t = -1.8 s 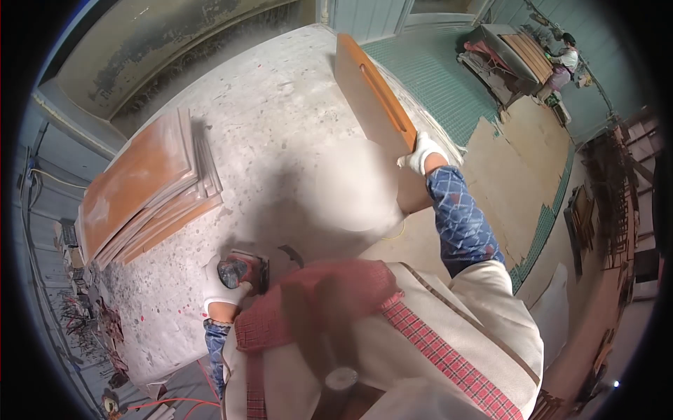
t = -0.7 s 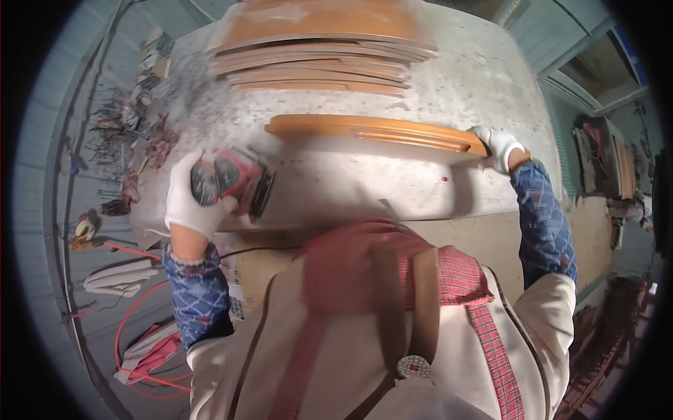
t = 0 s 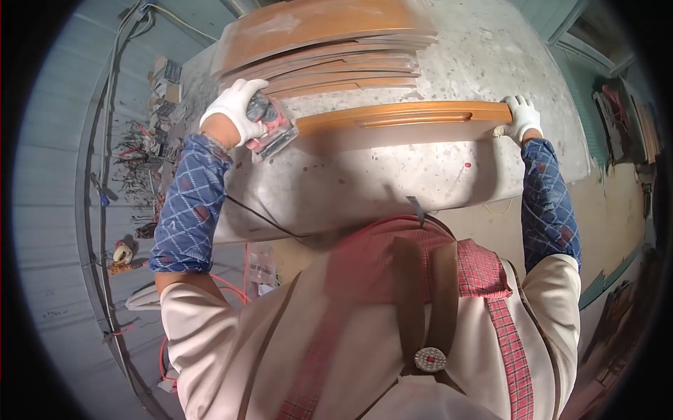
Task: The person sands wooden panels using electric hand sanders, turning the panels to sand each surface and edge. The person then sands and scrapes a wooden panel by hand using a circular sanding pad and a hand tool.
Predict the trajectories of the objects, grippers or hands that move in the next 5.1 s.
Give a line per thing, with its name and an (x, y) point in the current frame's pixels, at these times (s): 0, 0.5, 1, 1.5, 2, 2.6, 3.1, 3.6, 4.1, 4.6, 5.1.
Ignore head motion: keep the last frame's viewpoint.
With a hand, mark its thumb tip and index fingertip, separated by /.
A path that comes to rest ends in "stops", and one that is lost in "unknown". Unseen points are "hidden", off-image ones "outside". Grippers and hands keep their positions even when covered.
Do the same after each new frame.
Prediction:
red and black electric hand sander: (270, 125) (322, 110) (336, 109) (465, 90) (420, 96) (494, 92) (516, 104) (379, 97) (286, 119) (317, 114) (426, 91)
orange wooden panel: (397, 124) (414, 122) (414, 122) (437, 119) (432, 120) (446, 120) (448, 128) (427, 117) (419, 121) (420, 118) (443, 109)
left hand: (260, 125)/(267, 85) (318, 109)/(324, 69) (325, 103)/(335, 64) (466, 85)/(473, 59) (418, 85)/(424, 47) (494, 83)/(503, 58) (516, 103)/(518, 76) (368, 98)/(380, 55) (278, 117)/(274, 79) (309, 113)/(310, 76) (423, 86)/(430, 57)
right hand: (501, 135)/(503, 102) (499, 134)/(502, 102) (495, 131)/(499, 101) (490, 131)/(494, 100) (493, 126)/(505, 98) (490, 127)/(492, 102) (484, 123)/(484, 106) (496, 127)/(503, 105) (510, 120)/(513, 103) (509, 117)/(511, 101) (499, 115)/(503, 97)

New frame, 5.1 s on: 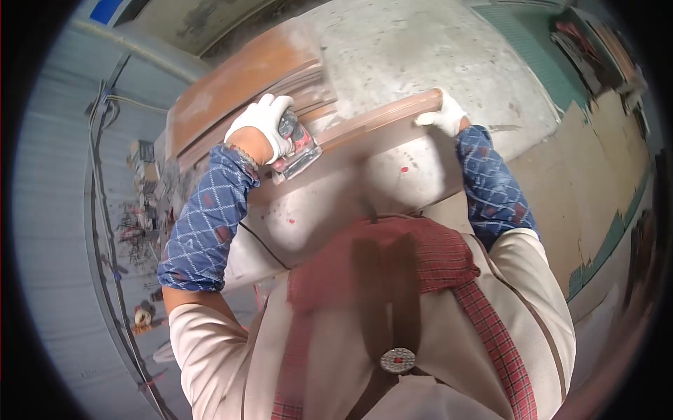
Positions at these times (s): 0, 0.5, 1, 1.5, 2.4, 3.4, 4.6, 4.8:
red and black electric hand sander: (296, 145) (420, 89) (274, 161) (188, 241) (84, 225) (139, 28) (206, 281) (197, 270)
orange wooden panel: (352, 138) (375, 128) (343, 144) (268, 154) (212, 151) (191, 162) (271, 187) (286, 185)
left hand: (289, 143)/(291, 104) (421, 84)/(421, 50) (264, 157)/(261, 118) (182, 249)/(159, 218) (80, 241)/(45, 203) unknown
right hand: (419, 119)/(426, 92) (401, 128)/(397, 104) (394, 131)/(407, 96) (283, 112)/(305, 52) (205, 98)/(204, 7) (163, 106)/(170, 42) (281, 192)/(273, 161) (344, 173)/(331, 137)

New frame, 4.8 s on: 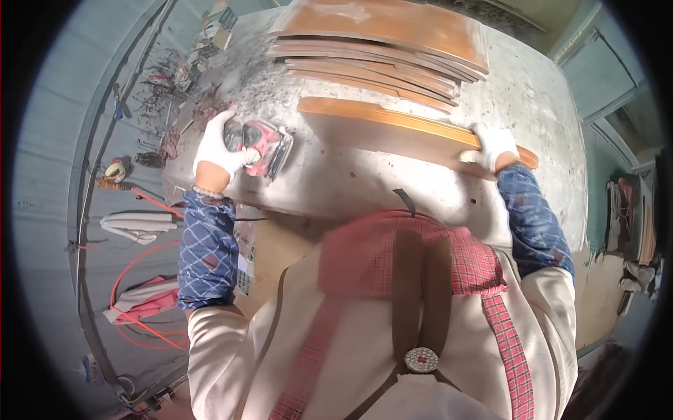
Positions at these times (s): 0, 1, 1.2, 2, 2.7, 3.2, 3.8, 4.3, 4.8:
red and black electric hand sander: (261, 147) (288, 99) (337, 101) (389, 108) (513, 127) (390, 100) (529, 137) (412, 100) (270, 102)
orange wooden panel: (405, 133) (409, 134) (412, 134) (435, 136) (464, 142) (447, 134) (472, 142) (439, 135) (426, 132)
left hand: (254, 153)/(231, 113) (281, 97)/(291, 60) (329, 94)/(343, 59) (381, 98)/(400, 65) (516, 117)/(528, 96) (384, 93)/(404, 59) (532, 131)/(544, 108) (405, 92)/(421, 61) (264, 103)/(260, 67)
right hand: (465, 158)/(471, 127) (498, 167)/(510, 143) (496, 167)/(508, 142) (501, 164)/(515, 133) (501, 155)/(509, 135) (500, 154)/(509, 132) (497, 155)/(501, 133) (498, 156)/(508, 136) (509, 157)/(515, 140)

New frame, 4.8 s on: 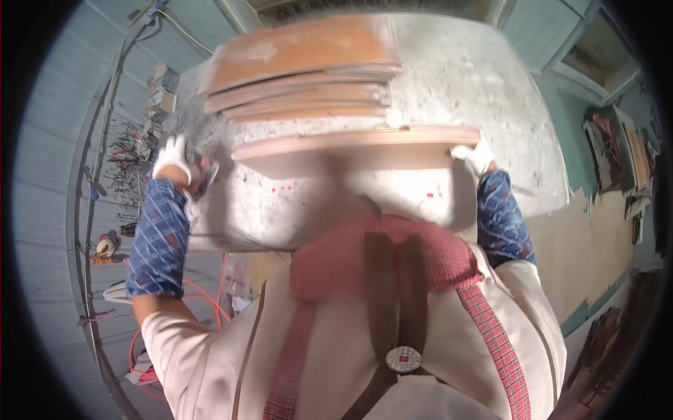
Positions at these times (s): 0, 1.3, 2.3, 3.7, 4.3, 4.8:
red and black electric hand sander: (201, 170) (242, 24) outside (175, 188) (219, 259) (255, 229)
orange wooden panel: (357, 150) (415, 108) (420, 86) (368, 85) (292, 172) (335, 177)
left hand: (195, 174)/(183, 140) (201, 31)/outside outside (165, 195)/(148, 148) (217, 266)/(192, 245) (253, 234)/(233, 211)
right hand: (453, 151)/(458, 129) (482, 68)/(487, 25) (456, 63)/(464, 26) (410, 144)/(427, 100) (315, 164)/(310, 125) (367, 179)/(371, 152)

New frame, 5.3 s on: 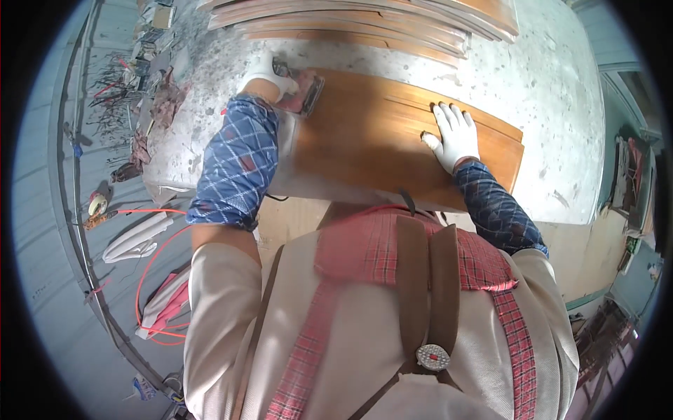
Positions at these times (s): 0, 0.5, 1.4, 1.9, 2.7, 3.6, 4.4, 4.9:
red and black electric hand sander: (301, 90) (272, 193) (299, 150) (283, 169) (270, 184) (298, 155) (448, 140) (505, 215)
orange wooden panel: (400, 136) (403, 138) (402, 141) (401, 140) (397, 136) (408, 140) (416, 149) (429, 148)
left hand: (294, 89)/(279, 59) (270, 200)/(251, 165) (292, 160)/(276, 137) (279, 171)/(258, 142) (269, 182)/(255, 158) (291, 164)/(277, 133) (433, 234)/(447, 227) (414, 135)/(414, 111)
right hand: (426, 135)/(438, 106) (425, 134)/(437, 105) (424, 131)/(435, 102) (427, 132)/(438, 103) (427, 132)/(438, 103) (428, 132)/(440, 103) (441, 142)/(461, 107) (504, 229)/(528, 200)

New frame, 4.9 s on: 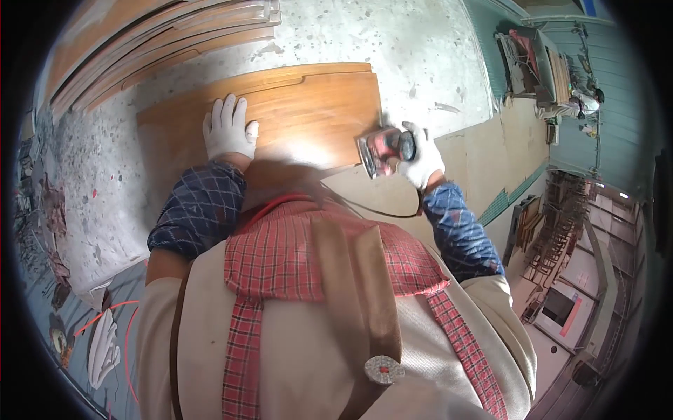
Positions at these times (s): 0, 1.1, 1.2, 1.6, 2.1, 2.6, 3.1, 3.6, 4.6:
red and black electric hand sander: (385, 150) (367, 91) (370, 122) (375, 114) (386, 177) (357, 122) (400, 186) (386, 82) (378, 164)
right hand: (390, 164)/(404, 124) (378, 99)/(383, 64) (373, 136)/(378, 95) (381, 120)/(391, 83) (392, 190)/(401, 153) (363, 133)/(362, 96) (407, 197)/(417, 161) (396, 81)/(398, 67) (384, 177)/(387, 139)

